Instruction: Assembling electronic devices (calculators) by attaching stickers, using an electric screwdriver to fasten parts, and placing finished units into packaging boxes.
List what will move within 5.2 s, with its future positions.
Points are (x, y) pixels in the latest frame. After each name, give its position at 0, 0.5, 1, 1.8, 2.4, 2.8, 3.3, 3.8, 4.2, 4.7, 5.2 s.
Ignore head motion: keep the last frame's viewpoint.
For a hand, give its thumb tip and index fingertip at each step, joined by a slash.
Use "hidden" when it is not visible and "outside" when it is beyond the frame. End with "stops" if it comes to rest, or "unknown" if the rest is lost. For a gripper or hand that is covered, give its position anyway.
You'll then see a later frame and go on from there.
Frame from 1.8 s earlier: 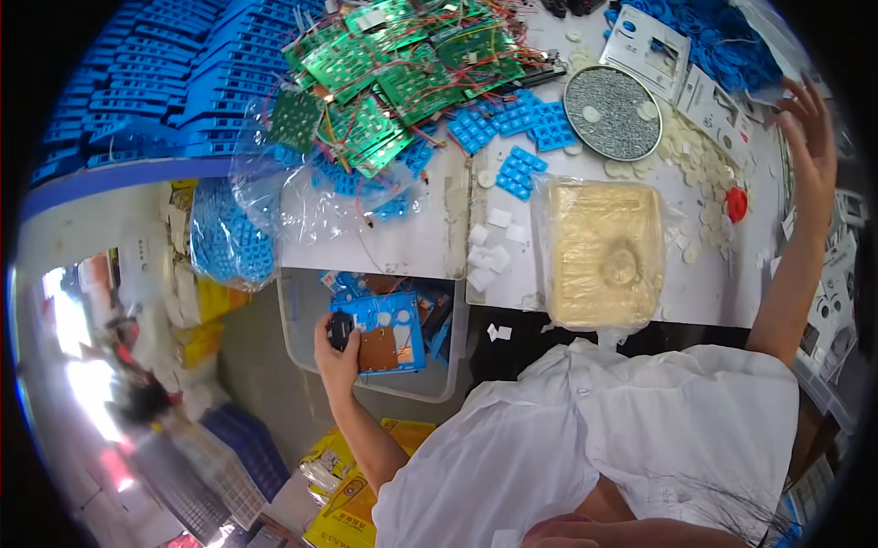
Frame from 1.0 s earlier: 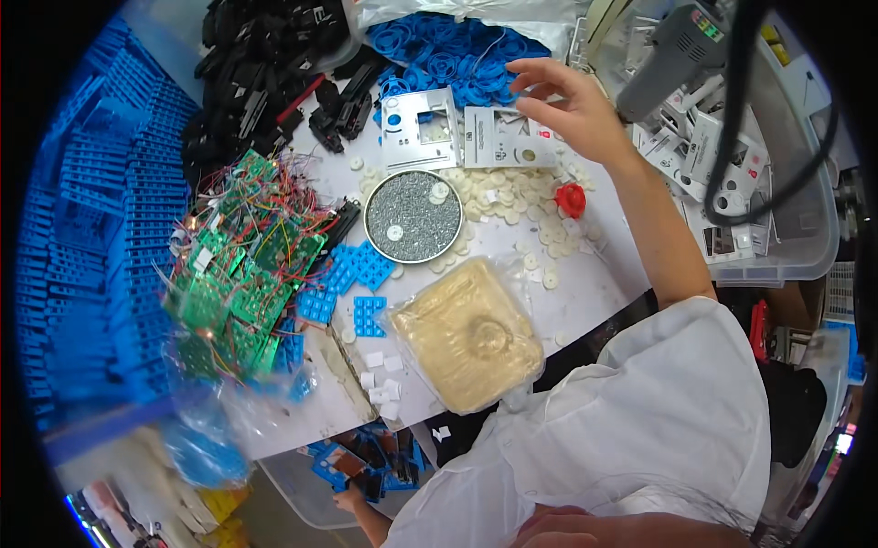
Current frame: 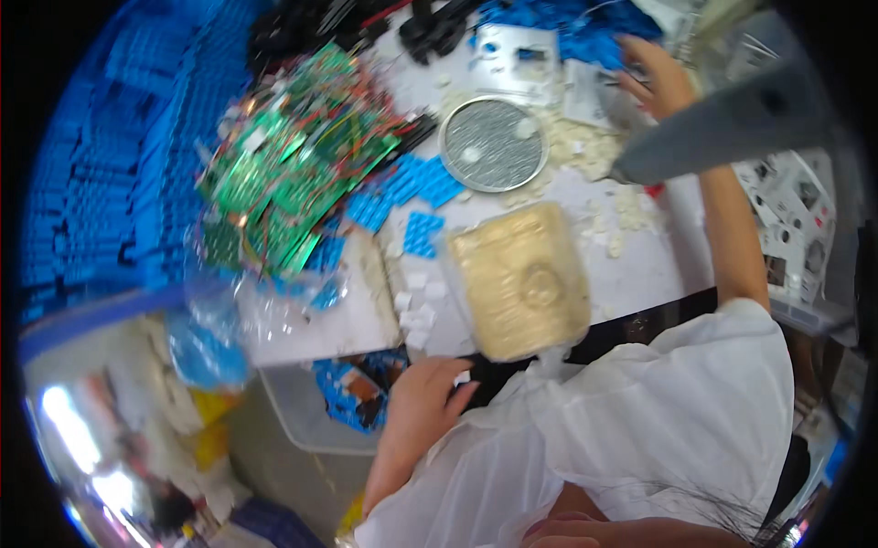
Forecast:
round blue plastic button ring: hidden (552, 274) (543, 283) (540, 286) stops
white printed faceplate: hidden hidden hidden hidden (735, 189) (732, 175) (732, 239) (581, 306) (581, 262) (582, 229) (556, 280)
left hand: (472, 386)/(464, 366) (522, 335)/(522, 326) (526, 309)/(527, 291) (527, 316)/(539, 298) (522, 314)/(539, 296) (435, 262)/(440, 230) (204, 157)/(193, 152) (181, 95)/(153, 102) unknown
right hand: (621, 71)/(622, 49) (542, 298)/(559, 285) (567, 295)/(559, 270) (557, 321)/(561, 306) (732, 189)/(734, 169) (741, 170)/(741, 150) (755, 218)/(753, 206) (626, 275)/(618, 269) (631, 244)/(621, 231) (625, 215)/(613, 200) (603, 249)/(591, 244)

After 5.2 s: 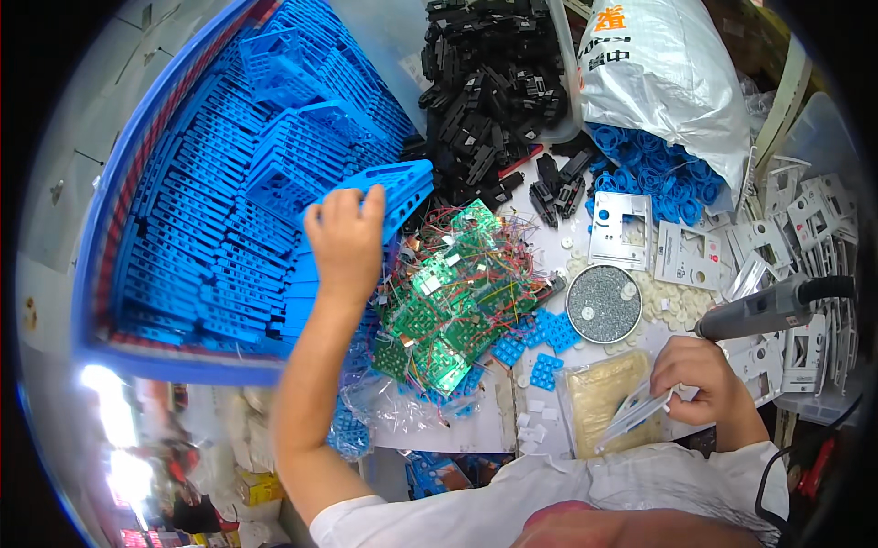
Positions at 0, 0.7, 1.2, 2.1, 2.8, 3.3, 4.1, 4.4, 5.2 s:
white printed faceplate: (635, 415) (634, 411) (640, 396) (636, 402) (616, 398) (624, 409) (651, 440) (658, 447) (644, 445)
small bunch of blue housing frames: (381, 196) (424, 246) stops
small bunch of blue housing frames: (333, 118) (332, 98) (352, 90) (398, 207) (407, 222) stops
thick stack of blue housing frames: (298, 164) (298, 164) (298, 164) (298, 164) (298, 164) (303, 185) (374, 159) (388, 166) (387, 182)
left hand: (365, 217)/(376, 189) (345, 125)/(350, 75) (337, 88)/(343, 76) (381, 227)/(374, 207) (274, 164)/(317, 106) (270, 205)/(292, 141) (382, 144)/(386, 114) (420, 143)/(381, 134) (337, 170)/(329, 185)
right hand: (667, 395)/(658, 394) (665, 392)/(656, 391) (667, 384)/(659, 380) (661, 387)/(654, 386) (646, 385)/(637, 381) (654, 391)/(646, 389) (676, 424)/(672, 424) (684, 429)/(680, 429) (669, 430)/(662, 431)

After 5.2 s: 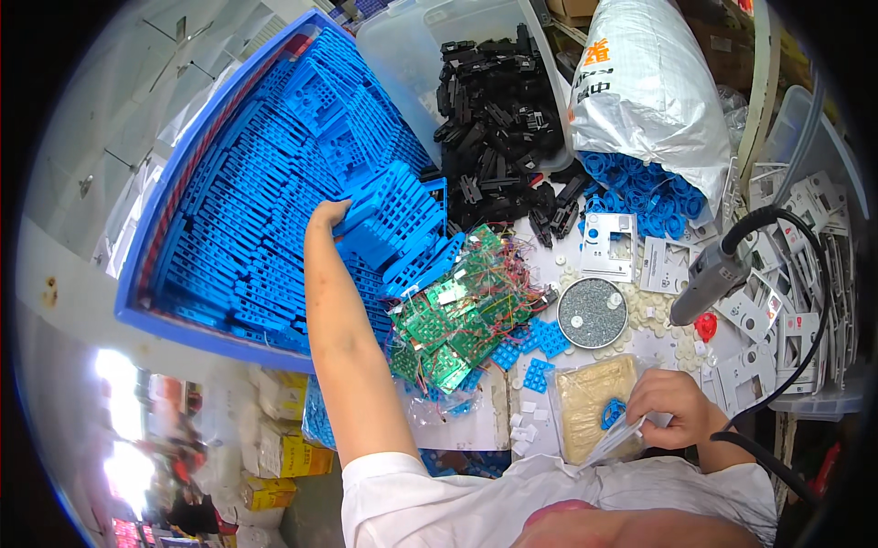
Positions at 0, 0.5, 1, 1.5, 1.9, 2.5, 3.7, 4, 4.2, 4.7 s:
white printed faceplate: (617, 437) (623, 441) (642, 408) (631, 411) (555, 399) (579, 386) (587, 378) (580, 380) (577, 387) (560, 312)
blue plastic housing frame: (368, 230) (370, 261) (541, 369) (558, 373) (570, 398) (566, 363) (575, 360) (567, 362) (563, 368) (515, 344)
thick stack of blue housing frames: (394, 214) (393, 223) (393, 223) (393, 223) (393, 223) (383, 223) (356, 172) (345, 171) (350, 173) (351, 164)
left hand: (350, 202)/(342, 215) (334, 252)/(320, 241) (510, 393)/(512, 376) (524, 386)/(533, 368) (537, 409)/(535, 377) (377, 266)/(335, 216) (340, 173)/(292, 144) (316, 177)/(267, 169) (317, 184)/(273, 176) (316, 187)/(312, 170)
right hand: (642, 423)/(633, 422) (650, 424)/(644, 419) (672, 423)/(666, 424) (664, 445)/(667, 434) (606, 459)/(591, 450) (605, 396)/(598, 330) (612, 392)/(610, 342) (605, 394)/(603, 345) (603, 401)/(599, 351) (577, 299)/(570, 261)

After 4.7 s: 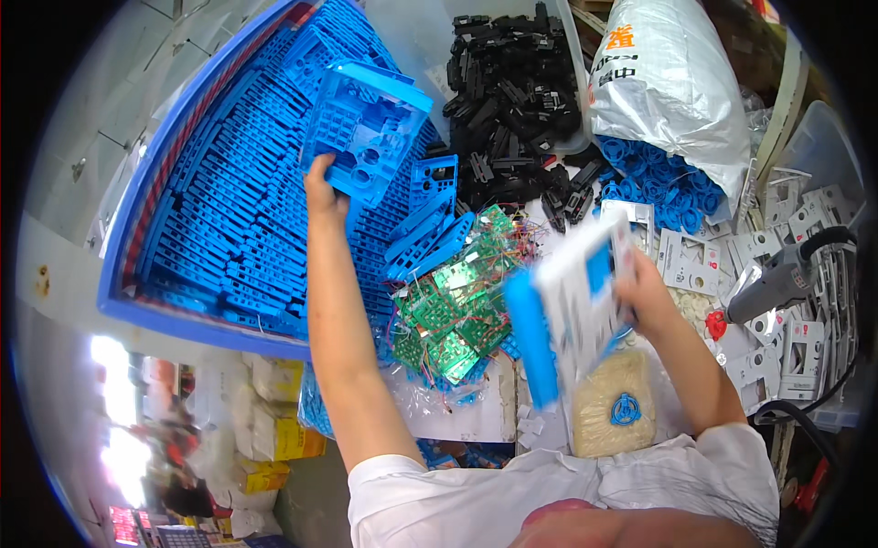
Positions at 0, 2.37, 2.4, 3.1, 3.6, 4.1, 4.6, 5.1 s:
white printed faceplate: (586, 299) (411, 179) (415, 178) (489, 324) (600, 367) (593, 413) (581, 447) (604, 405)
blue plastic housing frame: (538, 329) (449, 200) (456, 198) (542, 335) (551, 380) (531, 419) (546, 484) (537, 400)
thick stack of blue housing frames: (365, 130) (370, 180) (373, 179) (415, 175) stops
left hand: (328, 153)/(324, 136) (366, 181)/(370, 166) (373, 180)/(379, 168) (485, 353)/(472, 302) (508, 398)/(540, 366) (553, 465)/(545, 409) (539, 455)/(548, 408) (516, 432)/(521, 402)
right hand: (606, 287)/(597, 246) (402, 174)/(400, 156) (404, 172)/(400, 153) (498, 284)/(495, 221) (650, 385)/(647, 356) (642, 413)/(632, 404) (628, 437)/(620, 431) (648, 424)/(643, 417)

